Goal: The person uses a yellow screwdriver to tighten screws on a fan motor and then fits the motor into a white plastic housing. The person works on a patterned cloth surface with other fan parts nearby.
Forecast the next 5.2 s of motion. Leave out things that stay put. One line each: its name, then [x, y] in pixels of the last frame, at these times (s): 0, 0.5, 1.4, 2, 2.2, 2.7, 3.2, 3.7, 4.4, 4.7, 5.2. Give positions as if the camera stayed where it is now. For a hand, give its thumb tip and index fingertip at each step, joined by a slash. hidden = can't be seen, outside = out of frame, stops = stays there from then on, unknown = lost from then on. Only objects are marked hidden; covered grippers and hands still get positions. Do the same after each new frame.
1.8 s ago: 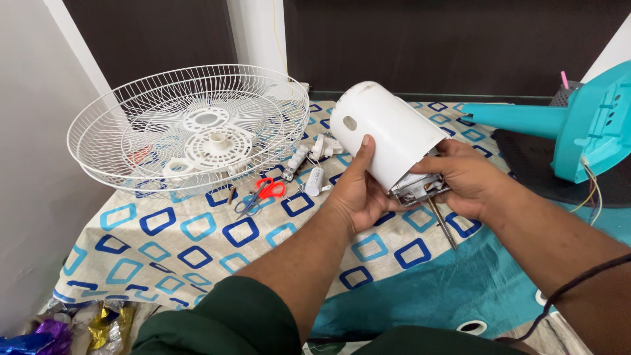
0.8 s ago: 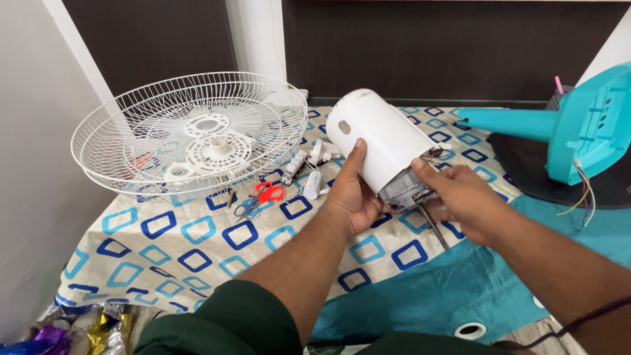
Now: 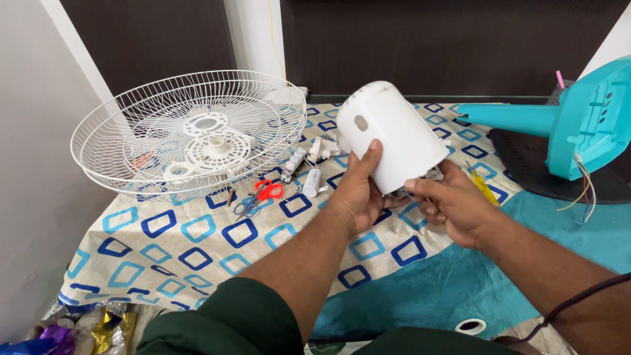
white plastic motor housing: [392, 136] [403, 144] [400, 144] [396, 145] [398, 146] [400, 144] [399, 148] [396, 149] [406, 150] [399, 153] [401, 152]
metal fan motor with shaft: [414, 189] hidden hidden hidden hidden hidden hidden hidden [430, 176] [427, 176] [422, 173]
left hand: [373, 140]/[377, 139] [394, 145]/[388, 147] [400, 146]/[399, 152] [390, 143]/[396, 152] [396, 144]/[393, 154] [405, 147]/[374, 119] [382, 138]/[372, 126] [369, 131]/[366, 133] [368, 144]/[361, 148] [362, 160]/[358, 157] [364, 147]/[353, 155]
right hand: [411, 182]/[418, 166] [416, 163]/[413, 166] [414, 172]/[411, 163] [411, 172]/[414, 160] [412, 173]/[417, 158] [411, 172]/[413, 164] [408, 175]/[411, 165] [406, 168]/[411, 167] [406, 182]/[432, 157] [436, 195]/[443, 177] [413, 166]/[430, 178]

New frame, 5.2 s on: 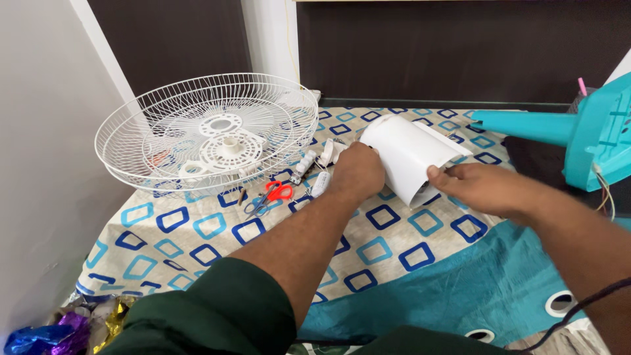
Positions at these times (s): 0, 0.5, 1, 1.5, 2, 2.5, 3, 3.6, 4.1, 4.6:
white plastic motor housing: [413, 158] [415, 156] [415, 155] [416, 159] [407, 165] [414, 168] [415, 167] [417, 170] [416, 165] [407, 163]
metal fan motor with shaft: [434, 179] [441, 181] [443, 179] [451, 183] [451, 183] [451, 183] [451, 183] [451, 183] hidden hidden
left hand: [376, 151]/[365, 159] [376, 160]/[370, 159] [371, 168]/[376, 160] [368, 172]/[372, 166] [376, 154]/[378, 167] [383, 164]/[384, 164] [387, 151]/[386, 170] [391, 149]/[388, 169] [395, 151]/[392, 168] [390, 157]/[392, 183]
right hand: [426, 172]/[443, 185] [412, 199]/[441, 190] [418, 196]/[446, 189] [452, 201]/[467, 189] [392, 157]/[376, 142] [396, 159]/[378, 145] [392, 158]/[382, 135] [396, 162]/[386, 150] [410, 183]/[392, 131] [401, 190]/[390, 143]

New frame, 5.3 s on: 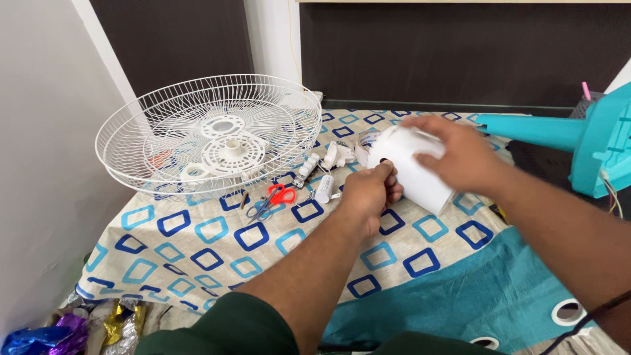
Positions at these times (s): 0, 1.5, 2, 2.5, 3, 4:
white plastic motor housing: [414, 168] [435, 177] [436, 188] [436, 181] [424, 170] [417, 173]
left hand: [391, 162]/[395, 177] [419, 182]/[431, 200] [414, 214]/[424, 230] [419, 199]/[428, 215] [415, 172]/[415, 186] [386, 160]/[384, 162]
right hand: [416, 157]/[404, 127] [509, 208]/[508, 195] [511, 210]/[514, 198] [520, 192]/[536, 180] [420, 187]/[406, 169] [410, 169]/[409, 161]

